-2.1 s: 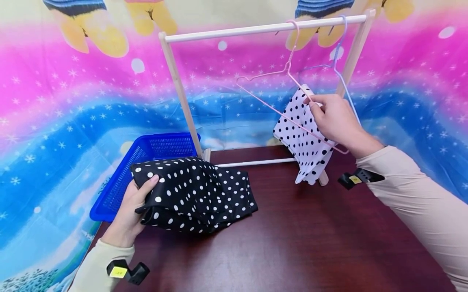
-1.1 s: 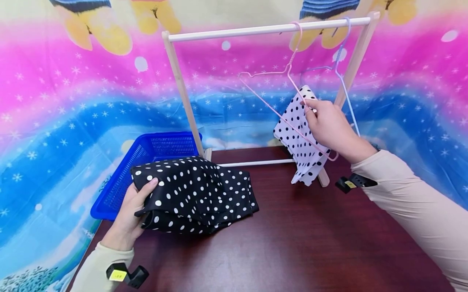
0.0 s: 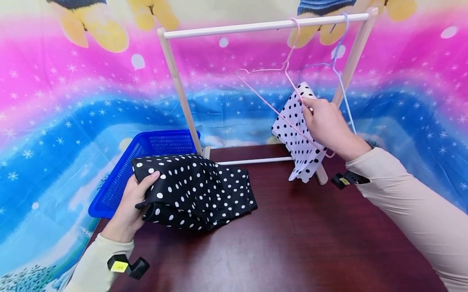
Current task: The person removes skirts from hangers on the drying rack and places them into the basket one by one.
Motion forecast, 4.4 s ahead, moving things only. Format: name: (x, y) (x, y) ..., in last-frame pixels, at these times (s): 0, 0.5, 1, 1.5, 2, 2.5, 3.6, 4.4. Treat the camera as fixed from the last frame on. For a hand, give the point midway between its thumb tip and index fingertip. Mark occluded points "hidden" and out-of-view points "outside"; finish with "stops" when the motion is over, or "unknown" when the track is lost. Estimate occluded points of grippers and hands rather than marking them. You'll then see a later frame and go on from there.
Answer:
black polka-dot skirt: (194, 192) (194, 190) (192, 186) (186, 182) (179, 176) (172, 169) (170, 158) (162, 145)
left hand: (159, 169) (164, 164) (164, 155) (160, 149) (156, 141) (157, 132) (159, 128) (142, 110)

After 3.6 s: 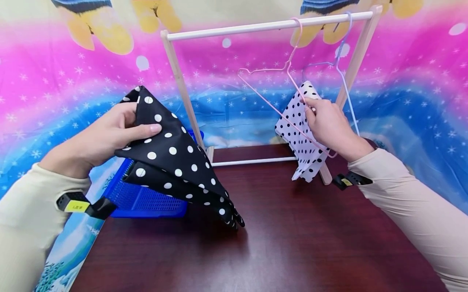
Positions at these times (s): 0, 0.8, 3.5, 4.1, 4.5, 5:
black polka-dot skirt: (173, 158) (165, 146) hidden (138, 138) (145, 144) (148, 159)
left hand: (162, 128) (145, 111) unknown

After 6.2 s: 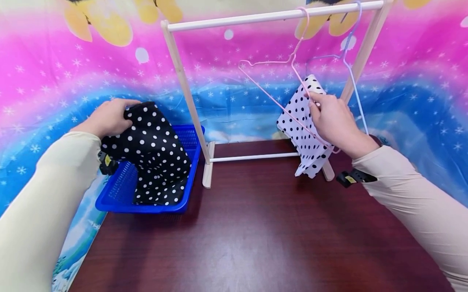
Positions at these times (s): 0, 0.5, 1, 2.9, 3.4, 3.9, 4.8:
black polka-dot skirt: (152, 152) (162, 148) (163, 152) (155, 162) (158, 170) (162, 177) (168, 176)
left hand: (138, 110) (147, 103) (158, 111) (167, 186) unknown

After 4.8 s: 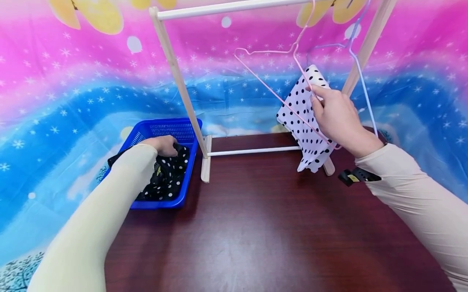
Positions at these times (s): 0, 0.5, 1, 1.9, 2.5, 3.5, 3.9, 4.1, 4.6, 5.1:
left hand: (178, 149) (181, 149) (179, 146) (177, 148) (176, 142) (185, 147) (187, 159) (180, 151) (160, 173) (165, 169)

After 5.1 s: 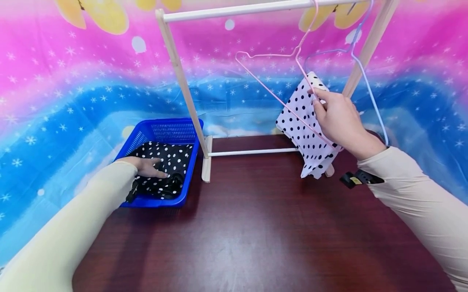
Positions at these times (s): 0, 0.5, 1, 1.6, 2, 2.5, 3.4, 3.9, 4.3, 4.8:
pink wire hanger: (290, 77) (290, 77) (287, 78) (277, 80) (266, 82) (254, 84) (237, 85) (228, 86) (223, 86) (214, 87)
left hand: (166, 168) (180, 172) (182, 175) (181, 176) (182, 177) (182, 177) (177, 179) stops
right hand: (314, 92) (313, 93) (308, 93) (296, 96) (286, 97) (272, 98) (255, 100) (246, 101) (239, 101) (229, 102)

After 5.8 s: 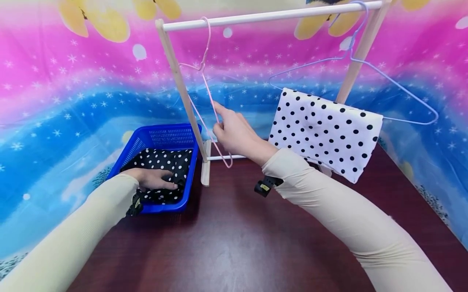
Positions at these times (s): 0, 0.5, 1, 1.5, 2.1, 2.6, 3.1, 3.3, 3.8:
pink wire hanger: (203, 93) (203, 93) (204, 94) (210, 95) (216, 96) stops
right hand: (214, 111) (210, 114) (210, 121) (215, 126) (223, 130) (235, 128) (258, 127) (264, 125) (272, 124)

